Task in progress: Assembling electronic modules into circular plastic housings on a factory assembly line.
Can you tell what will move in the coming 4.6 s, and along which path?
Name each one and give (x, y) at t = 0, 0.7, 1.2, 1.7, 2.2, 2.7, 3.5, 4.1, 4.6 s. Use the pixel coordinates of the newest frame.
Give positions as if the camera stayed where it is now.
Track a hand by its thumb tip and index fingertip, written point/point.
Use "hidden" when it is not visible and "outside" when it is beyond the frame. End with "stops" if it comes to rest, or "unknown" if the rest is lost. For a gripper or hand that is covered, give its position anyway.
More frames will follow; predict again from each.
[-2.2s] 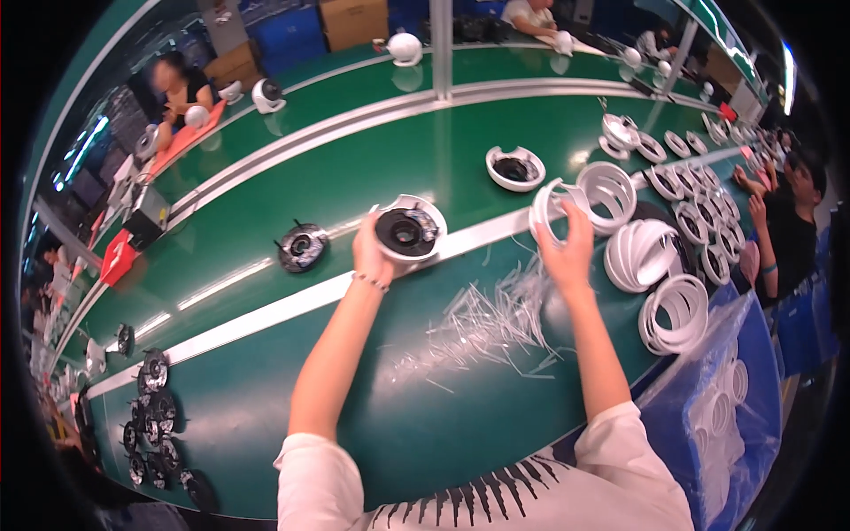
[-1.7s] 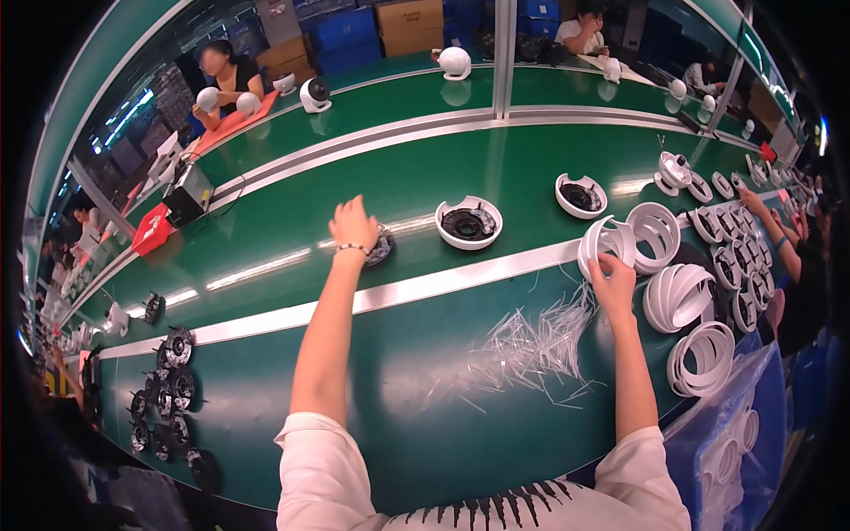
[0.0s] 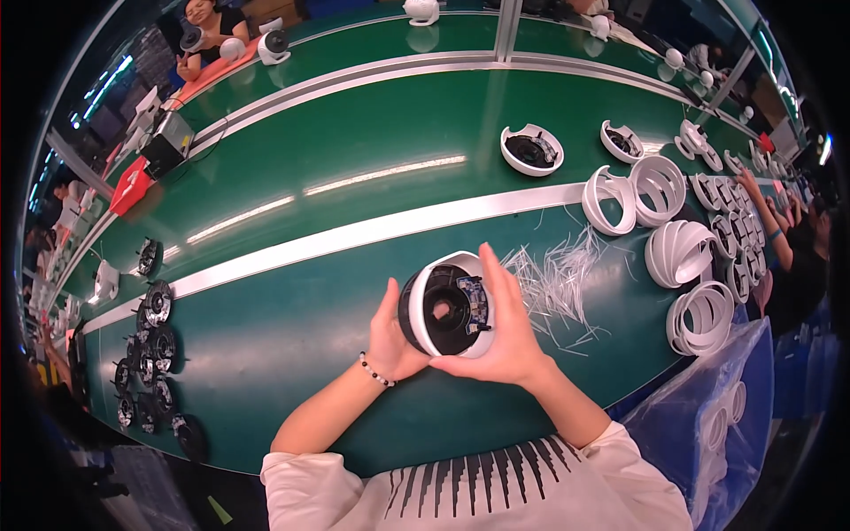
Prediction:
white plastic ring housing: (452, 305) (430, 308) (433, 290) (436, 292) (432, 286) (457, 271) (507, 270) (453, 173) (514, 155)
round black electronic module: (442, 307) (428, 307) (436, 289) (439, 292) (435, 287) (460, 271) (513, 267) (449, 174) (514, 155)
left hand: (391, 278)/(449, 274) (357, 275)/(436, 269) (406, 297)/(431, 260) (401, 287)/(436, 267) (397, 270)/(433, 257) (396, 228)/(431, 231) (459, 226)/(485, 221) (414, 151)/(433, 160) (287, 172)/(271, 153)
right hand: (441, 352)/(497, 245) (425, 361)/(452, 250) (408, 340)/(477, 235) (410, 343)/(465, 246) (414, 335)/(459, 242) (462, 330)/(472, 272) (486, 332)/(540, 212) (593, 206)/(600, 203) (608, 268)/(611, 268)

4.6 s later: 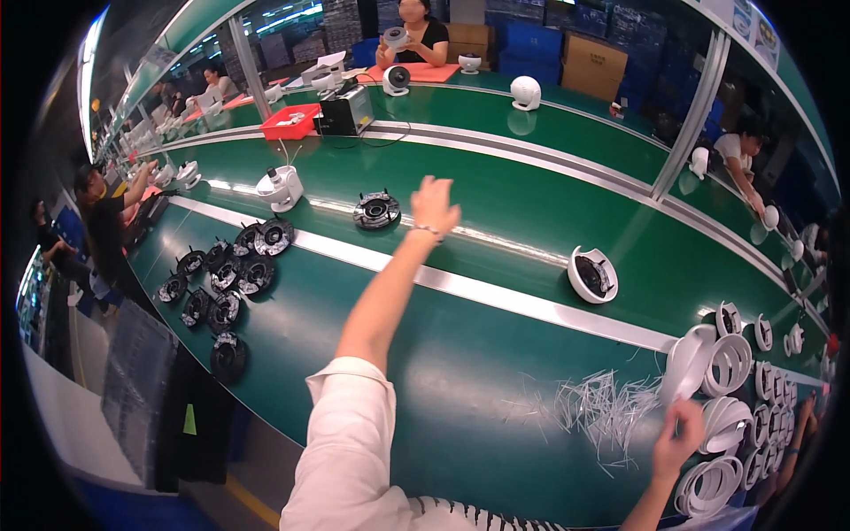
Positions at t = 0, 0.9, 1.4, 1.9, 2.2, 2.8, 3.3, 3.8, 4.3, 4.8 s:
white plastic ring housing: (687, 365) (465, 462) (465, 457) (554, 395) (536, 406) (542, 403) (550, 402) (533, 410) (556, 394) (589, 392)
round black electronic module: (376, 210) (404, 310) (406, 312) (576, 389) (569, 402) (569, 396) (572, 397) (541, 408) (581, 393) (611, 398)
left hand: (451, 209)/(446, 185) (362, 331)/(369, 327) (397, 295)/(394, 271) (505, 382)/(526, 371) (492, 360)/(529, 383) (497, 366)/(531, 378) (505, 365)/(536, 368) (501, 362)/(543, 387) (511, 378)/(545, 365) (524, 364)/(550, 358)
right hand: (666, 411)/(669, 411) (464, 503)/(468, 434) (459, 496)/(481, 420) (511, 429)/(592, 379) (492, 455)/(573, 382) (497, 446)/(569, 376) (503, 441)/(570, 377) (498, 439)/(567, 368) (493, 420)/(575, 361) (505, 411)/(578, 369)

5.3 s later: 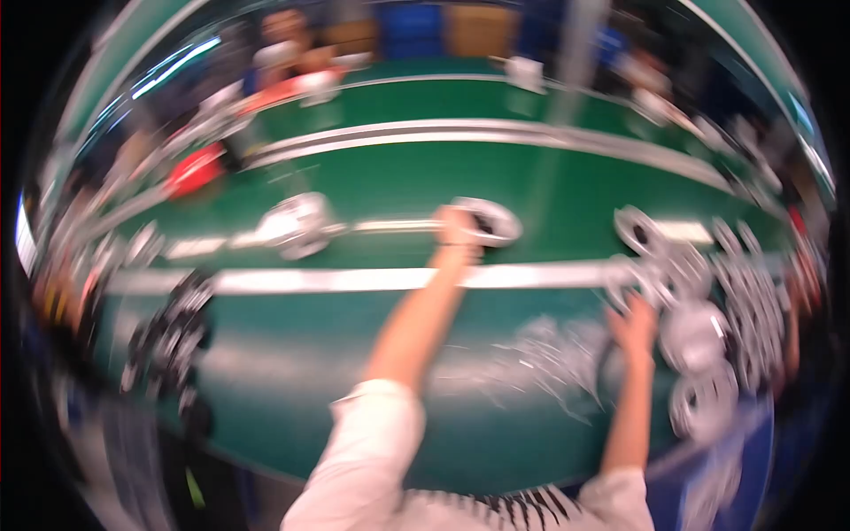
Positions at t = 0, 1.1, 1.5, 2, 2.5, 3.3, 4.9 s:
white plastic ring housing: (485, 222) (568, 239) stops
round black electronic module: (481, 222) (568, 239) stops
white plastic ring housing: (632, 285) (425, 431) (430, 429) (446, 382) (445, 392) (436, 390) (414, 212)
round black electronic module: (194, 413) (288, 396) (310, 392) (361, 375) (436, 394) (438, 390) (414, 212)
left hand: (479, 212)/(485, 222) (301, 407)/(283, 395) (311, 383)/(285, 347) (348, 379)/(336, 363) (393, 355)/(447, 358) (404, 368)/(451, 355) (173, 342)/(159, 334)
right hand: (618, 314)/(634, 297) (457, 465)/(443, 461) (432, 472)/(417, 405) (430, 428)/(468, 343) (430, 440)/(489, 345) (428, 439)/(468, 341) unknown

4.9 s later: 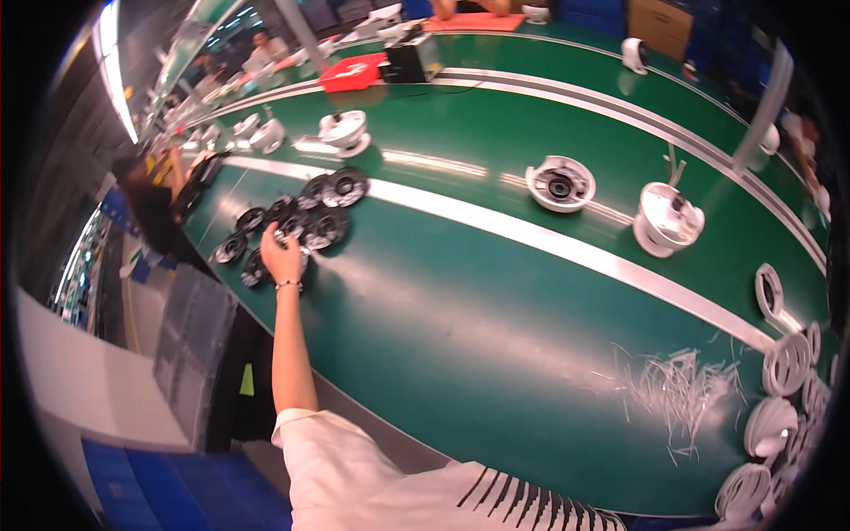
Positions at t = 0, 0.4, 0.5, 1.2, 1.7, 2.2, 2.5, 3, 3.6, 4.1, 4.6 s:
white plastic ring housing: hidden (739, 487) (715, 426) (630, 433) stops
round black electronic module: (327, 227) (340, 224) (357, 220) (534, 317) (571, 345) (540, 329) stops
black cable: hidden hidden hidden hidden outside (613, 524) (654, 527) (684, 495) (671, 491) (684, 516) hidden
left hand: (296, 230)/(282, 218) (345, 251)/(334, 233) (363, 242)/(352, 223) (534, 350)/(531, 321) (609, 376)/(625, 352) outside/(652, 517) outside (700, 507)/(694, 515) (699, 509)/(695, 510) (636, 474)/(653, 435) (503, 312)/(511, 281)

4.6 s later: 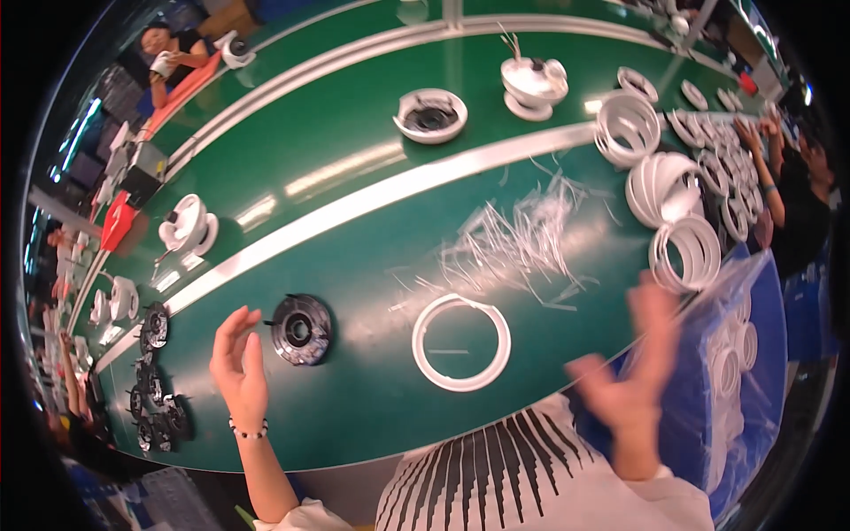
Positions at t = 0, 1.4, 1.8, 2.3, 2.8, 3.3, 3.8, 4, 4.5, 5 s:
white plastic ring housing: (461, 341) (441, 370) (415, 312) (397, 329) (403, 325) (424, 315) (469, 275) (478, 189) (435, 109) (388, 126)
round black electronic module: (301, 329) (339, 293) (397, 320) (390, 331) (405, 324) (426, 314) (470, 274) (480, 190) (436, 109) (388, 126)
white plastic ring housing: hidden hidden hidden hidden hidden hidden hidden (692, 241) (677, 252) (715, 249)
left hand: (256, 339)/(244, 311) (324, 304)/(314, 291) (406, 353)/(407, 298) (361, 301)/(407, 286) (341, 302)/(417, 284) (372, 297)/(427, 276) (398, 269)/(444, 250) (399, 185)/(432, 181) (395, 114)/(393, 121) (189, 343)/(176, 333)
right hand: (584, 367)/(647, 299) (459, 411)/(437, 331) (420, 367)/(456, 250) (408, 390)/(431, 266) (428, 384)/(414, 266) (443, 373)/(429, 264) (449, 353)/(483, 241) (516, 305)/(571, 224) (649, 270)/(661, 256) (691, 243)/(692, 256)

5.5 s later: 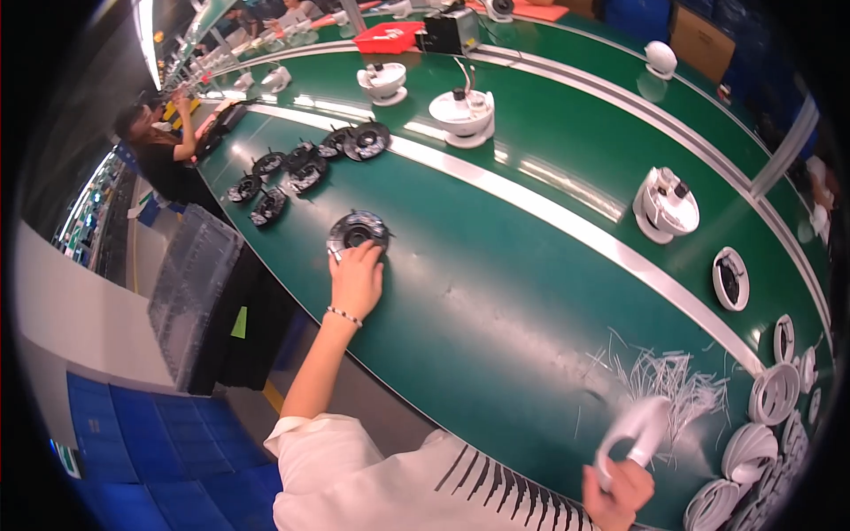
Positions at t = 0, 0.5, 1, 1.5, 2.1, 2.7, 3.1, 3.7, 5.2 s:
white plastic ring housing: (634, 439) (613, 428) (617, 429) (658, 397) (634, 386) (628, 388) (629, 386) (618, 389) (703, 258)
round black electronic module: (359, 238) (465, 289) (492, 324) (591, 362) (604, 377) (599, 383) (600, 382) (595, 386) (703, 257)
left hand: (378, 267)/(376, 250) (442, 294)/(423, 253) (460, 299)/(462, 263) (552, 352)/(558, 332) (569, 323)/(600, 348) (566, 336)/(598, 358) (569, 329)/(597, 350) (565, 319)/(603, 354) (687, 226)/(679, 226)
right hand: (594, 466)/(604, 462) (564, 467)/(619, 405) (585, 473)/(618, 395) (591, 424)/(663, 370) (560, 431)/(652, 362) (564, 430)/(639, 352) (563, 428)/(642, 351) (559, 427)/(624, 349) (695, 484)/(709, 482)

